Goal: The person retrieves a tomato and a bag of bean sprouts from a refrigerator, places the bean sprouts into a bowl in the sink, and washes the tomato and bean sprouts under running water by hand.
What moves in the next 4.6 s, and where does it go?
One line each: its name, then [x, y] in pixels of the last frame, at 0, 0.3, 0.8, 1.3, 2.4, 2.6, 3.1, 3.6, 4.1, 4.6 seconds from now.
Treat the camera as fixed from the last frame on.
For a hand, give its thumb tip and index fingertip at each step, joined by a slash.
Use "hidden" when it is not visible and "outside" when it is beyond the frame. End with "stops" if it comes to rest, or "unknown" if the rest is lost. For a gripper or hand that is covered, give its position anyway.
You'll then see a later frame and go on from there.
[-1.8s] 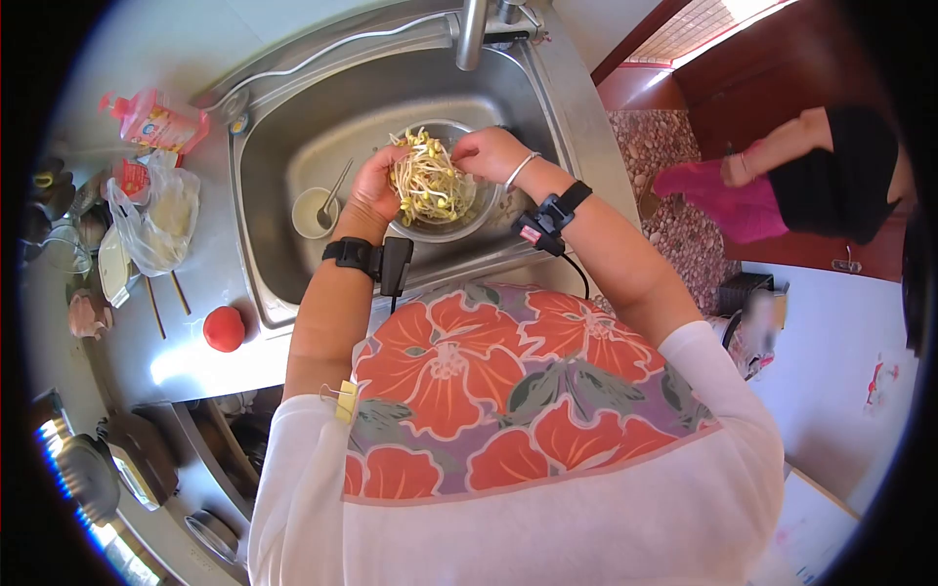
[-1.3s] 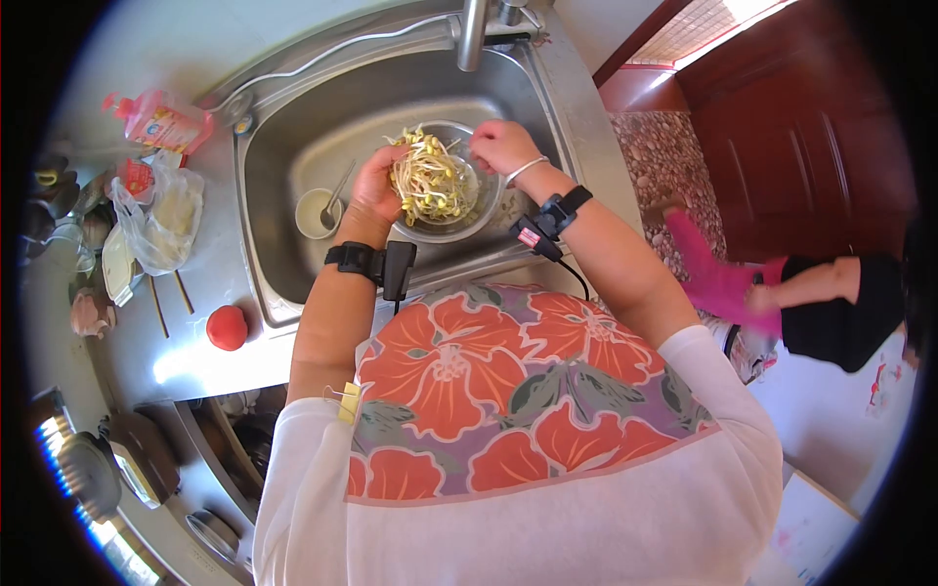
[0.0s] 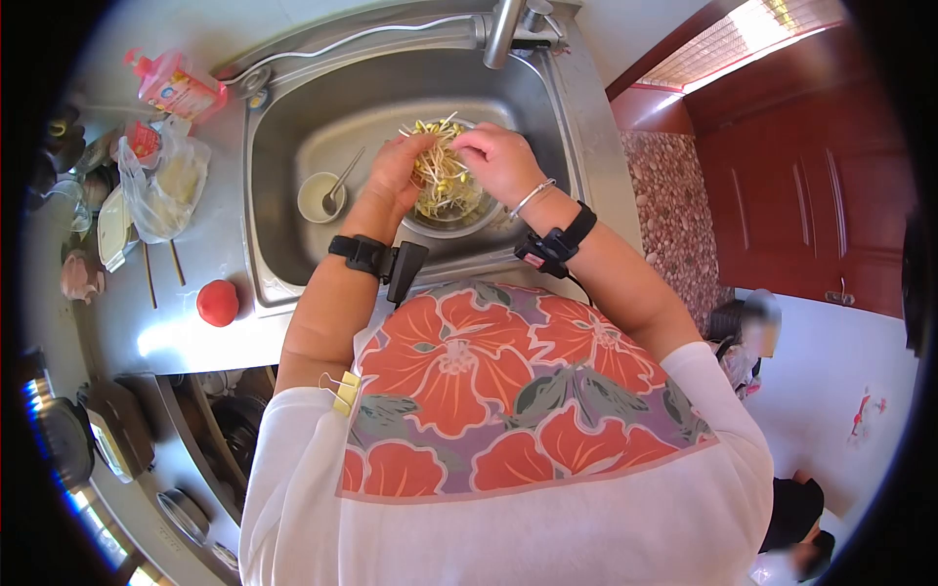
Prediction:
bunch of yellow bean sprouts: [440, 166] [440, 167] [442, 169] [436, 160] [432, 158] [431, 168] [430, 171] [429, 174] [452, 180] [442, 182]
left hand: [429, 138]/[439, 136] [439, 139]/[446, 137] [441, 141]/[450, 140] [415, 133]/[430, 132] [407, 129]/[429, 123] [398, 145]/[411, 141] [427, 142]/[433, 142] [408, 142]/[420, 144] [442, 166]/[436, 148] [417, 191]/[418, 167]
right hand: [466, 149]/[460, 146] [463, 151]/[459, 146] [468, 149]/[470, 149] [524, 170]/[525, 171] [490, 157]/[487, 157] [499, 173]/[499, 171] [477, 171]/[477, 171] [473, 165]/[474, 163] [519, 215]/[526, 216] [541, 221]/[529, 208]

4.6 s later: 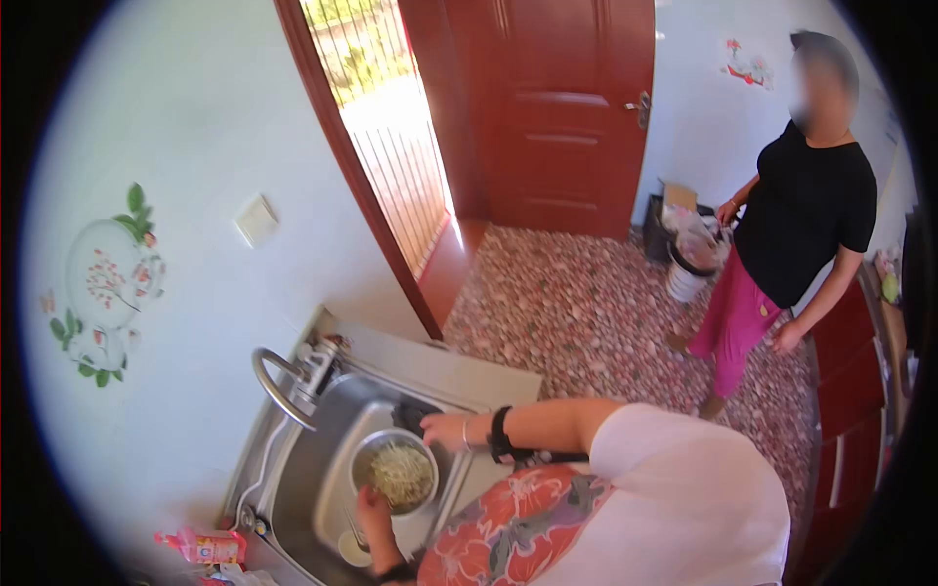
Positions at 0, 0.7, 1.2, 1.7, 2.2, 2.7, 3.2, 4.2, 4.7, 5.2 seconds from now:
left hand: [380, 498]/[367, 487] [416, 540]/[417, 543] [407, 535]/[408, 538] [420, 524]/[415, 525] [421, 523]/[419, 524] [414, 526]/[412, 534] [416, 531]/[414, 535] [409, 529]/[407, 530] [411, 530]/[410, 532] outside
right hand: [440, 441]/[426, 445] [674, 399]/[679, 398] [739, 405]/[739, 401] [687, 418]/[689, 415] [685, 485]/[690, 483] [720, 519]/[724, 513] [736, 522]/[738, 522] [729, 527]/[731, 527] [720, 530]/[723, 525] [669, 500]/[674, 497]

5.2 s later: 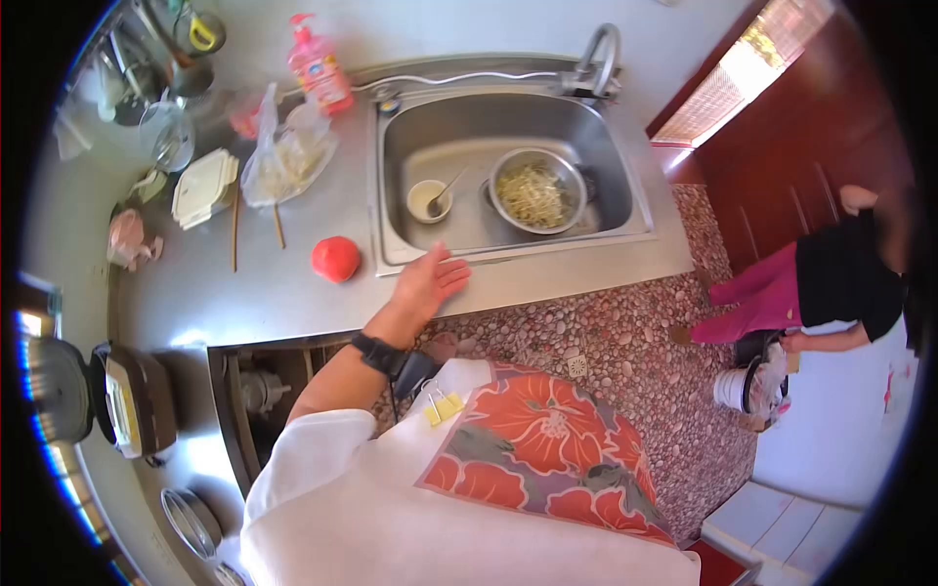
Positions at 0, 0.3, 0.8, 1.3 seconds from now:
left hand: [438, 244]/[451, 253] [350, 279]/[328, 252] unknown
right hand: [608, 451]/[608, 455] [603, 416]/[602, 419] unknown

